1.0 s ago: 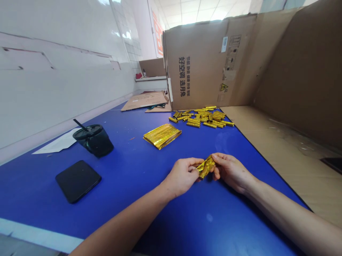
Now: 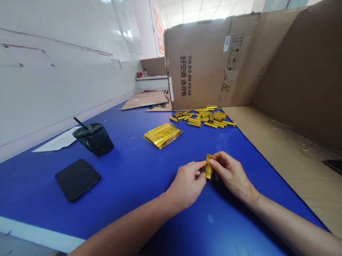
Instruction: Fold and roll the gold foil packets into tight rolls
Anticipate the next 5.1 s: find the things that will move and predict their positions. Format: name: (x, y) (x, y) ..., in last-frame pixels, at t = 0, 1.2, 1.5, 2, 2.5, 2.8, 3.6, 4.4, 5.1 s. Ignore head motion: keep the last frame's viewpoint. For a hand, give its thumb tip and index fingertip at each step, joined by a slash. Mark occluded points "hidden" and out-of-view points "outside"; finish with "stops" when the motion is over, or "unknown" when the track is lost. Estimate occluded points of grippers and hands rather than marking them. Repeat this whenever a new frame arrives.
gold foil roll: (209, 167) (205, 162) (204, 161) (205, 160) (205, 159) (207, 161) (205, 173) (205, 174) (202, 164)
left hand: (204, 174)/(211, 162) (200, 172)/(210, 159) (200, 172)/(210, 160) (201, 172)/(210, 160) (200, 172)/(210, 161) (202, 171)/(211, 162) (204, 172)/(211, 165) (202, 174)/(210, 165) (202, 166)/(201, 157)
right hand: (210, 160)/(210, 163) (206, 174)/(200, 167) (205, 173)/(199, 167) (207, 173)/(201, 166) (207, 173)/(202, 167) (208, 172)/(201, 169) (208, 169)/(210, 178) (205, 169)/(208, 174) (209, 165)/(206, 168)

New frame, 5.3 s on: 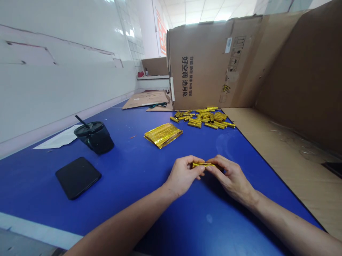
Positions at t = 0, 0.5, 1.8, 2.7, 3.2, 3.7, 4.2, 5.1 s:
gold foil roll: (203, 165) (200, 167) (203, 164) (198, 165) (199, 165) (200, 166) (203, 157) (200, 159)
left hand: (206, 168)/(205, 163) (205, 164)/(204, 167) (202, 160)/(201, 160) (202, 163)/(201, 162) (199, 159)/(197, 161) (201, 161)/(200, 162) (195, 155)/(195, 154) (200, 160)/(198, 158)
right hand: (209, 167)/(205, 169) (208, 167)/(204, 172) (208, 167)/(203, 164) (208, 164)/(204, 163) (210, 161)/(206, 166) (209, 162)/(204, 165) (212, 158)/(216, 155) (211, 158)/(209, 159)

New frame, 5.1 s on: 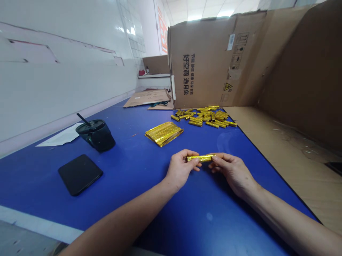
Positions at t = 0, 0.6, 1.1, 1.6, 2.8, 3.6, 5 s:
gold foil roll: (201, 158) (204, 154) (196, 153) (207, 173) (199, 167) (200, 164) (199, 172)
left hand: (201, 159)/(199, 156) (194, 154)/(193, 157) (188, 154)/(193, 154) (200, 163)/(202, 169) (195, 155)/(196, 157) (194, 157)/(191, 157) (197, 158)/(203, 165)
right hand: (212, 156)/(209, 158) (213, 157)/(212, 156) (211, 161)/(211, 152) (206, 177)/(198, 169) (209, 175)/(201, 167) (212, 164)/(207, 171) (205, 179)/(197, 170)

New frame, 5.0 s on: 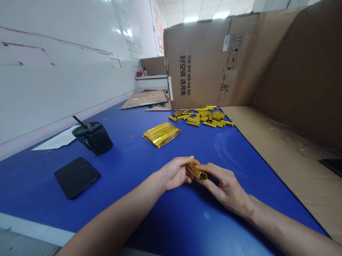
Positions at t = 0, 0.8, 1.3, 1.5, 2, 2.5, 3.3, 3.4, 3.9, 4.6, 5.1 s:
gold foil roll: (196, 172) (201, 170) (204, 165) (202, 165) (201, 163) (194, 164) (196, 156) (203, 148) (203, 124) stops
gold foil sheet with paper backing: hidden hidden hidden hidden hidden hidden (159, 133) (159, 133) (159, 133) (155, 134) (177, 125)
left hand: (194, 158)/(200, 164) (200, 160)/(202, 167) (205, 173)/(204, 171) (204, 172)/(203, 170) (197, 163)/(201, 169) (201, 164)/(200, 161) (186, 151)/(188, 154) (186, 152)/(187, 154) (187, 154)/(189, 156) (189, 152)/(188, 157) (190, 156)/(192, 159)
right hand: (202, 179)/(194, 170) (201, 176)/(199, 174) (204, 169)/(202, 159) (205, 168)/(201, 163) (208, 163)/(208, 153) (205, 165)/(201, 165) (206, 158)/(207, 162) (210, 151)/(212, 155) (201, 125)/(201, 124) (168, 139)/(169, 136) (191, 126)/(191, 130)

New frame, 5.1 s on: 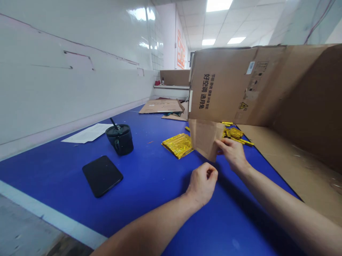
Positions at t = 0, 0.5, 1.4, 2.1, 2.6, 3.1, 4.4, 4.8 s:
gold foil sheet with paper backing: (206, 139) (224, 181) (238, 204) (242, 194) (244, 200) (244, 199) (233, 197) (234, 196)
left hand: (216, 172)/(218, 175) (233, 208)/(233, 189) (221, 202)/(211, 182) (228, 193)/(225, 188) (226, 192)/(224, 192) (224, 186)/(222, 191) (265, 252)/(247, 199) (266, 251)/(247, 201)
right hand: (216, 141)/(215, 145) (242, 186)/(238, 194) (243, 203)/(243, 210) (255, 184)/(248, 173) (255, 185)/(262, 197) (254, 187)/(266, 201) (245, 188)/(244, 195) (247, 185)/(245, 187)

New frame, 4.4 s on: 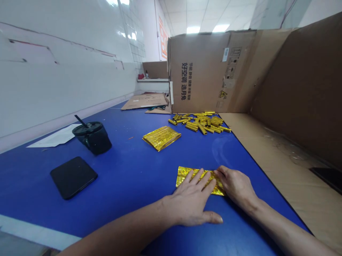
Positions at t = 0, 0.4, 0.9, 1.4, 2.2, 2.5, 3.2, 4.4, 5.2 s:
gold foil sheet with paper backing: (200, 181) (201, 180) (194, 172) (193, 161) (191, 158) (193, 156) (195, 157) (195, 158) (193, 156)
left hand: (225, 224)/(217, 181) (226, 223)/(218, 182) (206, 191)/(202, 167) (197, 169)/(188, 153) (192, 165)/(187, 150) (210, 166)/(199, 147) unknown
right hand: (217, 171)/(218, 178) (219, 168)/(218, 170) (200, 193)/(198, 167) (198, 172)/(197, 156) (190, 163)/(191, 150) (192, 167)/(191, 151) (199, 158)/(202, 147) (184, 171)/(184, 153) (194, 165)/(197, 149)

